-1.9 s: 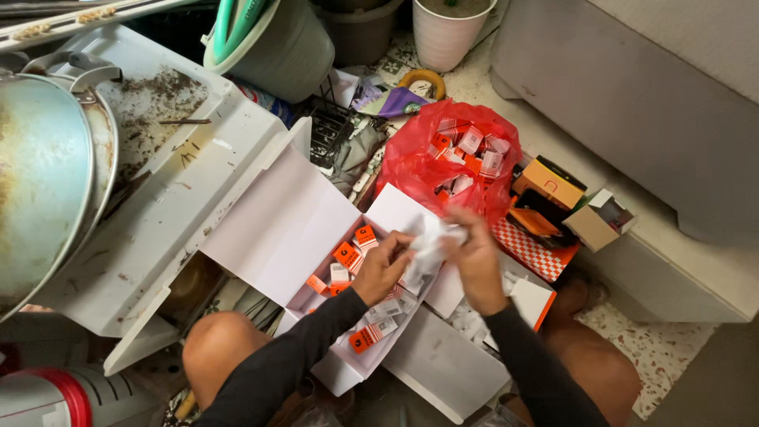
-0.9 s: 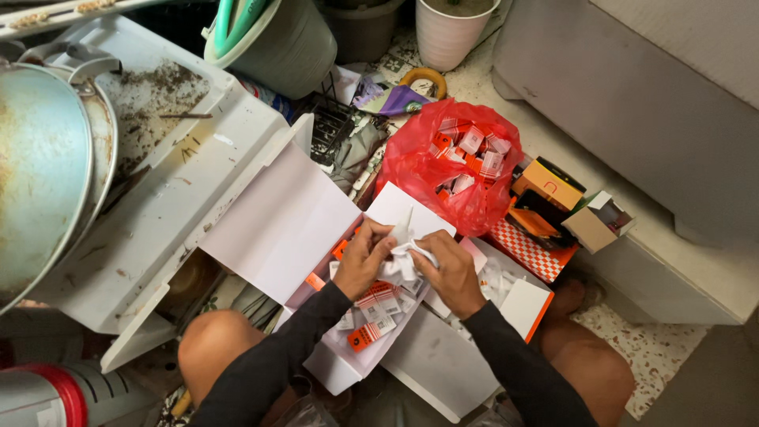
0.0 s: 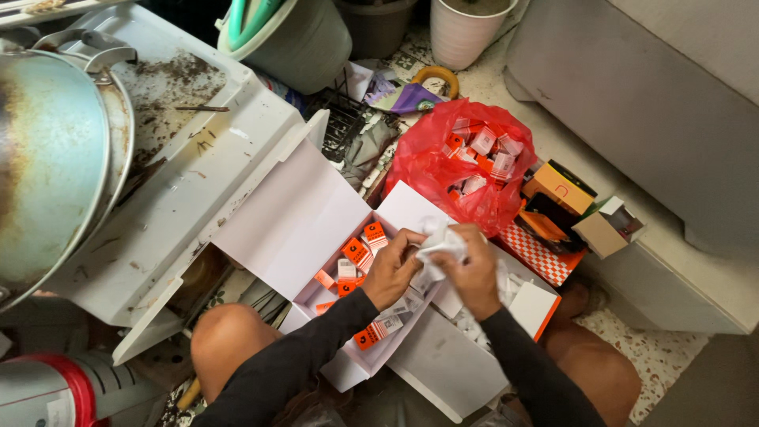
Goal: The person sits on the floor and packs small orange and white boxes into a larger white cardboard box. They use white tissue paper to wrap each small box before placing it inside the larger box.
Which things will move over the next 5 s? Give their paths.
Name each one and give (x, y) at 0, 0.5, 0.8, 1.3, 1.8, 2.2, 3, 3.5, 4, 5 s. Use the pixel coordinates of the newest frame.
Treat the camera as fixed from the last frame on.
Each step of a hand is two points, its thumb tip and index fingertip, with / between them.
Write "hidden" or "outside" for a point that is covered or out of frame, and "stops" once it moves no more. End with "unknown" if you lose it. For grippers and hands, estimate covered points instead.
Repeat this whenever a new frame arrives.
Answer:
white wiping cloth: (439, 246) (435, 255) (439, 257) (442, 274) (435, 251) (430, 258) (448, 258) (463, 260) (441, 275) (435, 273)
small white nozzle bottle: hidden hidden hidden hidden hidden (410, 226) (423, 252) (423, 259) (424, 257) (422, 243)
left hand: (426, 254)/(427, 243) (425, 253)/(422, 240) (426, 254)/(428, 247) (436, 272)/(438, 269) (414, 237)/(421, 240) (404, 227)/(411, 226) (420, 247)/(424, 244) (439, 271)/(428, 247) (436, 268)/(433, 249) (422, 248)/(425, 231)
right hand: (429, 251)/(445, 238) (430, 252)/(439, 245) (428, 252)/(432, 238) (455, 236)/(458, 247) (436, 244)/(454, 219) (440, 246)/(442, 233) (430, 262)/(435, 241) (488, 222)/(487, 223) (452, 242)/(452, 241) (452, 237)/(454, 236)

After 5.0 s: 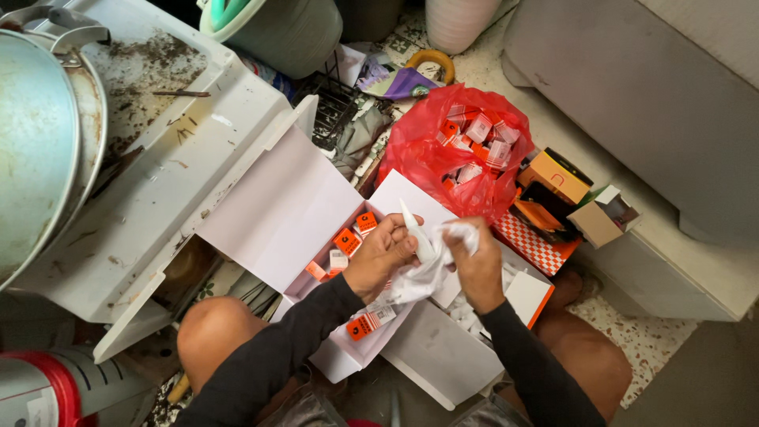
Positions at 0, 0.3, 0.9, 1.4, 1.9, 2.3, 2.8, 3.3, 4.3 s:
white wiping cloth: (429, 263) (440, 251) (438, 256) (555, 199) (606, 226) (582, 223) stops
small white nozzle bottle: (416, 234) (432, 236) (428, 239) (409, 226) (395, 212) (399, 218) (402, 218) (397, 215) (387, 223)
left hand: (416, 239)/(420, 221) (421, 258)/(432, 237) (431, 269)/(431, 227) (410, 238)/(420, 223) (396, 227)/(403, 204) (397, 233)/(406, 210) (399, 233)/(410, 213) (396, 228)/(403, 209) (404, 228)/(391, 211)
right hand: (447, 228)/(449, 226) (424, 248)/(431, 230) (422, 255)/(436, 242) (571, 192)/(597, 180) (537, 194)/(544, 187) (477, 195)/(470, 180) (489, 190)/(487, 166) (480, 205)/(484, 191) (428, 251)/(433, 227)

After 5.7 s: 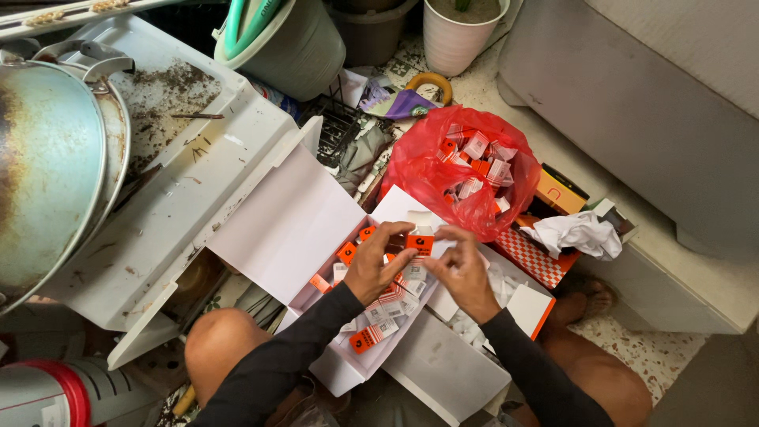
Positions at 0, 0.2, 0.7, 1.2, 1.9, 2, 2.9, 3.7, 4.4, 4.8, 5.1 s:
white wiping cloth: (576, 235) (576, 235) (576, 235) (576, 235) (576, 235) (576, 235) (576, 235) (576, 235) (576, 235) (558, 232) (560, 233)
small orange and white box: (419, 243) (426, 251) (429, 261) (426, 262) (405, 253) (393, 254) (352, 262) hidden hidden hidden hidden
small white nozzle bottle: hidden hidden hidden hidden hidden hidden hidden hidden (440, 275) (431, 259) (425, 253)
left hand: (417, 252)/(412, 226) (423, 259)/(421, 237) (421, 263)/(423, 241) (421, 261)/(429, 243) (407, 253)/(404, 244) (395, 249)/(390, 238) (349, 260)/(355, 248) (397, 264)/(398, 259) (432, 282)/(439, 275) (427, 264)/(428, 263) (421, 258)/(422, 256)
right hand: (424, 260)/(441, 229) (438, 250)/(437, 239) (453, 239)/(447, 231) (436, 250)/(438, 244) (447, 254)/(452, 237) (473, 252)/(477, 243) (489, 298)/(487, 278) (504, 267)/(504, 264) (513, 229)/(522, 209) (567, 234)/(586, 219) (578, 241)/(583, 230)

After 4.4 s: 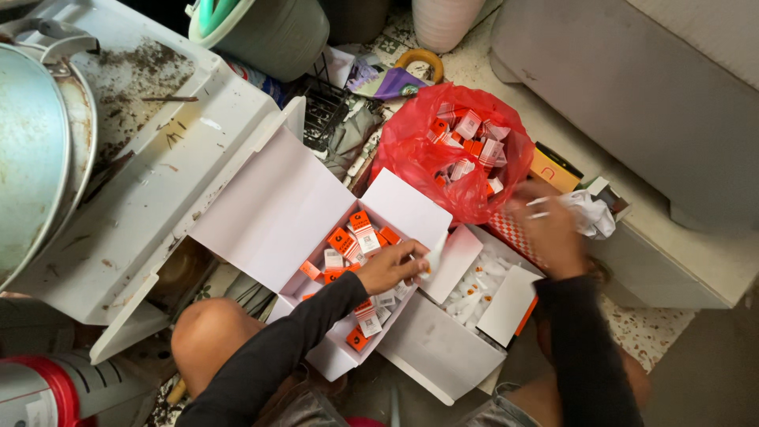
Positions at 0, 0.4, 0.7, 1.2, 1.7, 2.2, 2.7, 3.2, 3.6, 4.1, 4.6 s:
white wiping cloth: (589, 213) (553, 212) (555, 212) (516, 187) (424, 218) (420, 240) (424, 225) (420, 217) (411, 246) (396, 267) (420, 234)
small white nozzle bottle: (433, 257) (423, 242) (417, 236) (415, 227) (412, 223) (402, 217) (417, 229) (410, 223) (404, 219) (397, 213) (406, 214)
left hand: (425, 265)/(432, 258) (419, 248)/(420, 246) (413, 241)/(414, 239) (412, 238)/(413, 228) (418, 242)/(419, 229) (398, 225)/(399, 217) (419, 244)/(414, 216) (400, 222)/(407, 204) (404, 233)/(408, 223) (396, 223)/(391, 210) (392, 228)/(399, 214)
right hand: (506, 209)/(516, 188) (562, 213)/(581, 197) (572, 219)/(578, 209) (525, 199)/(544, 191) (423, 231)/(433, 209) (412, 248)/(414, 241) (439, 230)/(437, 212) (419, 234)/(416, 225) (434, 232)/(429, 220) (410, 241)/(411, 228) (442, 218)/(453, 202)

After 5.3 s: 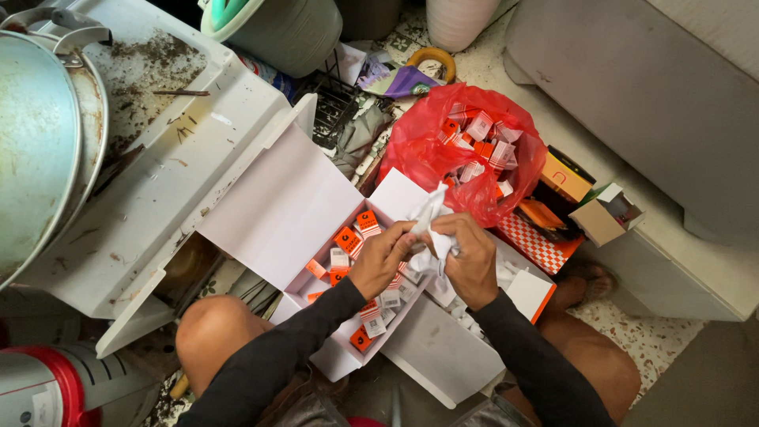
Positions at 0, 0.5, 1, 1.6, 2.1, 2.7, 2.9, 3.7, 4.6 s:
white wiping cloth: (435, 243) (415, 274) (425, 277) (435, 262) (431, 270) (589, 202) (586, 197) (576, 196) (576, 196)
small white nozzle bottle: (427, 217) (398, 210) (413, 227) hidden hidden (409, 222) (409, 217) (401, 218) (380, 196)
left hand: (415, 236)/(425, 229) (398, 222)/(398, 210) (411, 234)/(411, 219) (416, 251)/(427, 238) (427, 261)/(430, 237) (411, 241)/(409, 228) (410, 236)/(410, 225) (405, 236)/(398, 206) (380, 210)/(378, 199)
right hand: (422, 235)/(432, 231) (409, 247)/(416, 241) (423, 247)/(428, 241) (445, 222)/(448, 215) (444, 228)/(439, 234) (636, 176)/(649, 181) (590, 226)/(594, 182) (510, 171)/(507, 156) (474, 187)/(490, 164)

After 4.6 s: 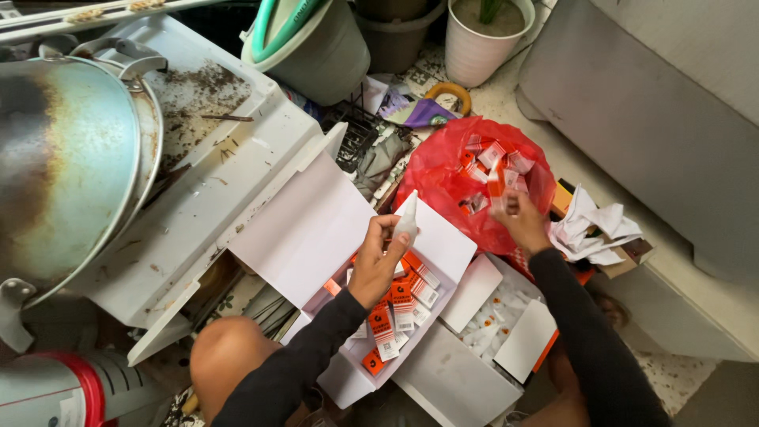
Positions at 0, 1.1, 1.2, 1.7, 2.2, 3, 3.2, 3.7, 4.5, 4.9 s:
small white nozzle bottle: (406, 221) (406, 248) (408, 249) (412, 252) (409, 243) hidden hidden hidden hidden hidden
small orange and white box: (498, 190) (459, 252) (459, 253) (459, 252) (453, 255) (448, 263) (444, 268) (444, 266) (443, 275) (444, 280)
left hand: (405, 234)/(403, 223) (422, 257)/(415, 243) (425, 261)/(417, 245) (429, 263)/(427, 251) (423, 258)/(414, 240) (444, 283)/(441, 244) (447, 292)/(438, 243) (449, 282)/(447, 250) stops
right hand: (489, 215)/(505, 194) (469, 255)/(476, 239) (468, 255)/(475, 240) (469, 252)/(477, 242) (460, 267)/(468, 245) (426, 288)/(430, 271) (429, 301)/(421, 290) (453, 272)/(460, 251) (455, 267)/(460, 261) (456, 270)/(458, 262)

